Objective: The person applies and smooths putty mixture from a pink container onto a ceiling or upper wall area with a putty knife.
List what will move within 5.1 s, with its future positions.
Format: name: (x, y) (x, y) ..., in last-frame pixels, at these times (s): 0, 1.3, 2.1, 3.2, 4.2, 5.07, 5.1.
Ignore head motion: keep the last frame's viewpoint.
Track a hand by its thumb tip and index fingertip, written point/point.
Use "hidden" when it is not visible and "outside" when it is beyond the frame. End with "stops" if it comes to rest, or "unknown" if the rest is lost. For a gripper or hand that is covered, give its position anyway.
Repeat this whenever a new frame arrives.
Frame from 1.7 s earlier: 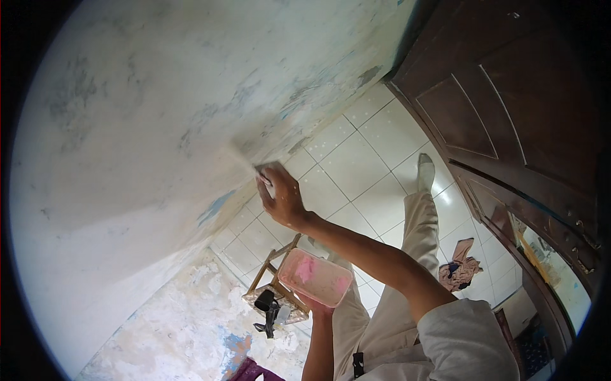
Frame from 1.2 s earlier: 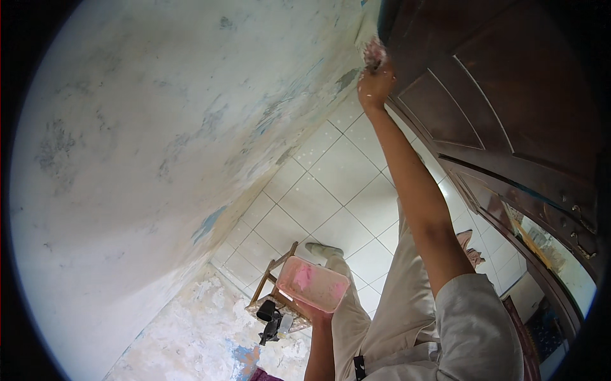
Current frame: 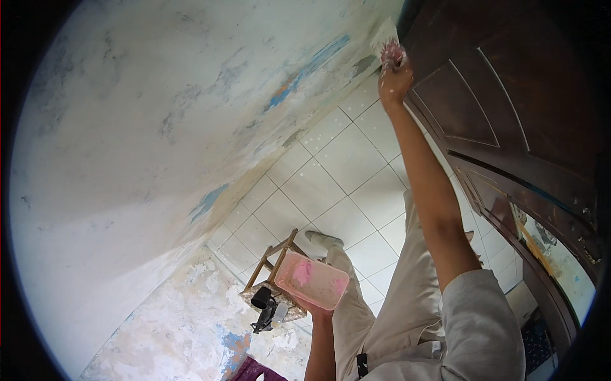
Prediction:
pink rectangular plastic container: (312, 281) (303, 270) (283, 284) (320, 258) (293, 300) (321, 272) (320, 272)
red putty knife coated in white putty: (390, 48) (349, 53) (256, 151) (390, 42) (238, 174) (352, 193) (345, 195)
left hand: (287, 285)/(302, 265) (278, 273)/(294, 255) (264, 287)/(274, 270) (296, 262)/(313, 243) (276, 305)/(281, 289) (300, 281)/(306, 262) (300, 282)/(305, 263)
right hand: (387, 56)/(389, 47) (355, 75)/(355, 56) (262, 176)/(259, 159) (391, 53)/(394, 45) (249, 196)/(242, 184) (353, 190)/(352, 185) (347, 191)/(345, 186)

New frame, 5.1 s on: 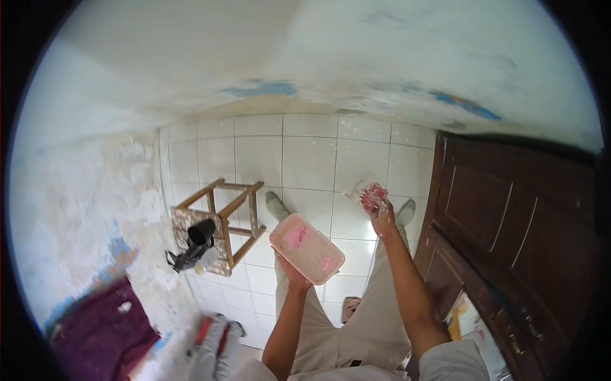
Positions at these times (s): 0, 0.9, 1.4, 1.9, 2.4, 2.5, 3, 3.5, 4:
pink rectangular plastic container: (307, 249) (284, 242) (284, 244) (285, 245) (287, 245) (288, 246) (286, 246) (292, 245) (293, 243)
red putty knife coated in white putty: (368, 195) (375, 96) (319, 92) (321, 132) (377, 111) (356, 130) (368, 109) (330, 107) (345, 134)
left hand: (276, 245)/(296, 230) (252, 242)/(271, 225) (252, 243)/(270, 227) (254, 243)/(273, 227) (255, 243)/(274, 227) (256, 243)/(275, 228) (253, 245)/(272, 229) (260, 241)/(279, 227) (260, 238)/(281, 225)
right hand: (375, 195)/(372, 188) (388, 105)/(375, 94) (332, 92)/(324, 87) (324, 125)/(321, 124) (384, 119)/(380, 109) (361, 123)/(355, 116) (376, 105)/(366, 96) (337, 108)/(332, 106) (353, 129)/(351, 131)

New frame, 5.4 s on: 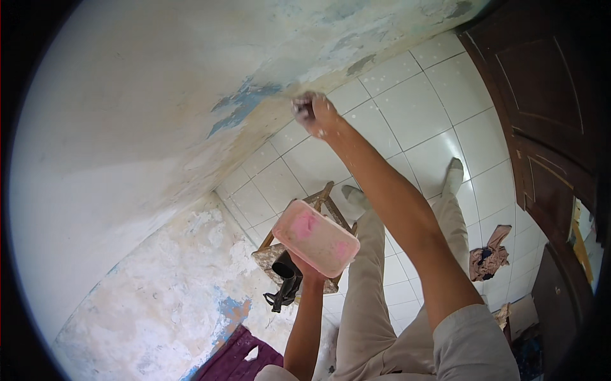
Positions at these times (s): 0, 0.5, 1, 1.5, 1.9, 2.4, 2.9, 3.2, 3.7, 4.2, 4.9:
pink rectangular plastic container: (316, 238) (330, 236) (314, 239) (312, 240) (309, 242) (307, 243) (314, 243) (308, 256) (304, 264) (308, 265) (311, 264)
red putty knife coated in white putty: (300, 105) (389, 76) (369, 50) (313, 66) (324, 105) (394, 72) (265, 90) (268, 126) (210, 123) (319, 90) (312, 113)
left hand: (285, 241)/(303, 223) (299, 240)/(319, 222) (286, 240)/(306, 223) (283, 241)/(305, 224) (281, 243)/(303, 228) (279, 240)/(304, 224) (281, 246)/(303, 227) (276, 259)/(296, 239) (274, 265)/(297, 246) (279, 264)/(299, 246) (279, 267)/(300, 247)
right hand: (303, 94)/(297, 96) (398, 61)/(387, 61) (379, 50)/(365, 41) (320, 58)/(306, 58) (326, 96)/(318, 96) (398, 64)/(392, 57) (257, 101)/(263, 102) (271, 136)/(265, 132) (208, 143)/(210, 122) (315, 87)/(317, 88) (314, 114)/(313, 104)

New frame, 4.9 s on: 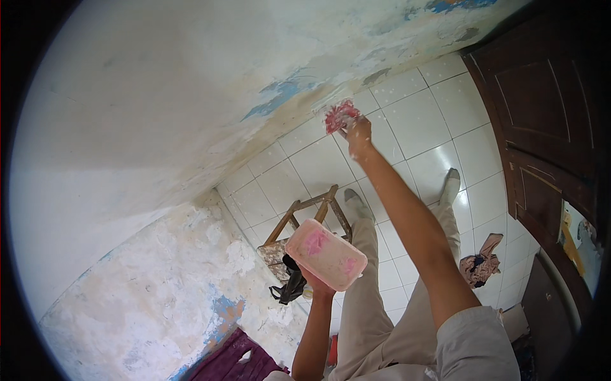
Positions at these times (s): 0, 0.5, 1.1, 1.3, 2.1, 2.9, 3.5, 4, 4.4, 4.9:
pink rectangular plastic container: (326, 254) (327, 246) (363, 228) (362, 228) (360, 233) (357, 239) (350, 244) (355, 243) (353, 244) (349, 245)
red putty knife coated in white putty: (338, 112) (343, 128) (382, 158) (360, 122) (333, 85) (316, 78) (341, 90) (328, 86) (312, 89) (346, 133)
left hand: (294, 256)/(315, 237) (293, 249)/(311, 230) (327, 235)/(343, 215) (328, 237)/(344, 215) (327, 243)/(343, 222) (324, 248)/(339, 228) (319, 252)/(334, 232) (323, 251)/(338, 231) (321, 252)/(337, 231) (316, 249)/(335, 231)
right hand: (340, 113)/(339, 105) (359, 139)/(358, 131) (397, 156)/(392, 149) (371, 123)/(368, 118) (345, 86)/(343, 81) (339, 97)/(338, 86) (348, 93)/(348, 85) (334, 91)/(336, 79) (323, 94)/(321, 85) (358, 138)/(357, 125)

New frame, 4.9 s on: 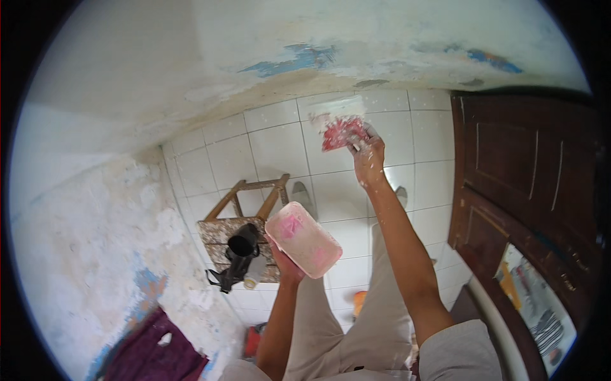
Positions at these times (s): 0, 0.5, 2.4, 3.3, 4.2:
red putty knife coated in white putty: (340, 125) (313, 102) (390, 81) (292, 75) (338, 104)
left hand: (268, 237)/(291, 221) (254, 228)/(278, 214) (264, 231)/(286, 219) (266, 230)/(293, 218) (262, 238)/(287, 226)
right hand: (351, 134)/(353, 121) (320, 99)/(317, 97) (400, 80)/(395, 76) (297, 100)/(310, 84) (335, 108)/(339, 96)

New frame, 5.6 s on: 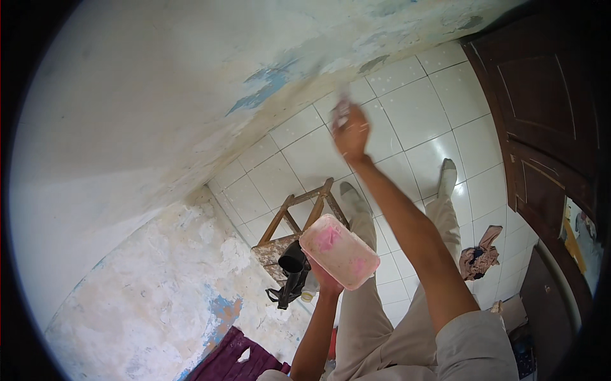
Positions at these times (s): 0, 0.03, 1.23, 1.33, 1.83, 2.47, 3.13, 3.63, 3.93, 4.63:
pink rectangular plastic container: (340, 251) (340, 251) (339, 254) (340, 252) (345, 250) (357, 248) (354, 245) (359, 241) (360, 243) (358, 248)
red putty knife coated in white putty: (342, 103) (358, 92) (246, 134) (288, 142) (399, 36) (413, 36) (392, 35) (322, 68) (444, 64) (432, 34)
left hand: (305, 253)/(328, 236) (305, 253)/(328, 236) (308, 253)/(330, 236) (310, 253)/(332, 237) (313, 251)/(333, 233) (323, 248)/(343, 231) (322, 246)/(341, 229) (325, 243)/(348, 225) (327, 245)/(348, 226) (323, 253)/(344, 231)
right hand: (328, 116)/(334, 110) (347, 100)/(355, 96) (257, 154)/(258, 146) (285, 149)/(286, 142) (408, 30)/(400, 29) (412, 36)/(405, 36) (404, 38)/(400, 32) (332, 70)/(331, 65) (450, 59)/(438, 52) (449, 40)/(428, 27)

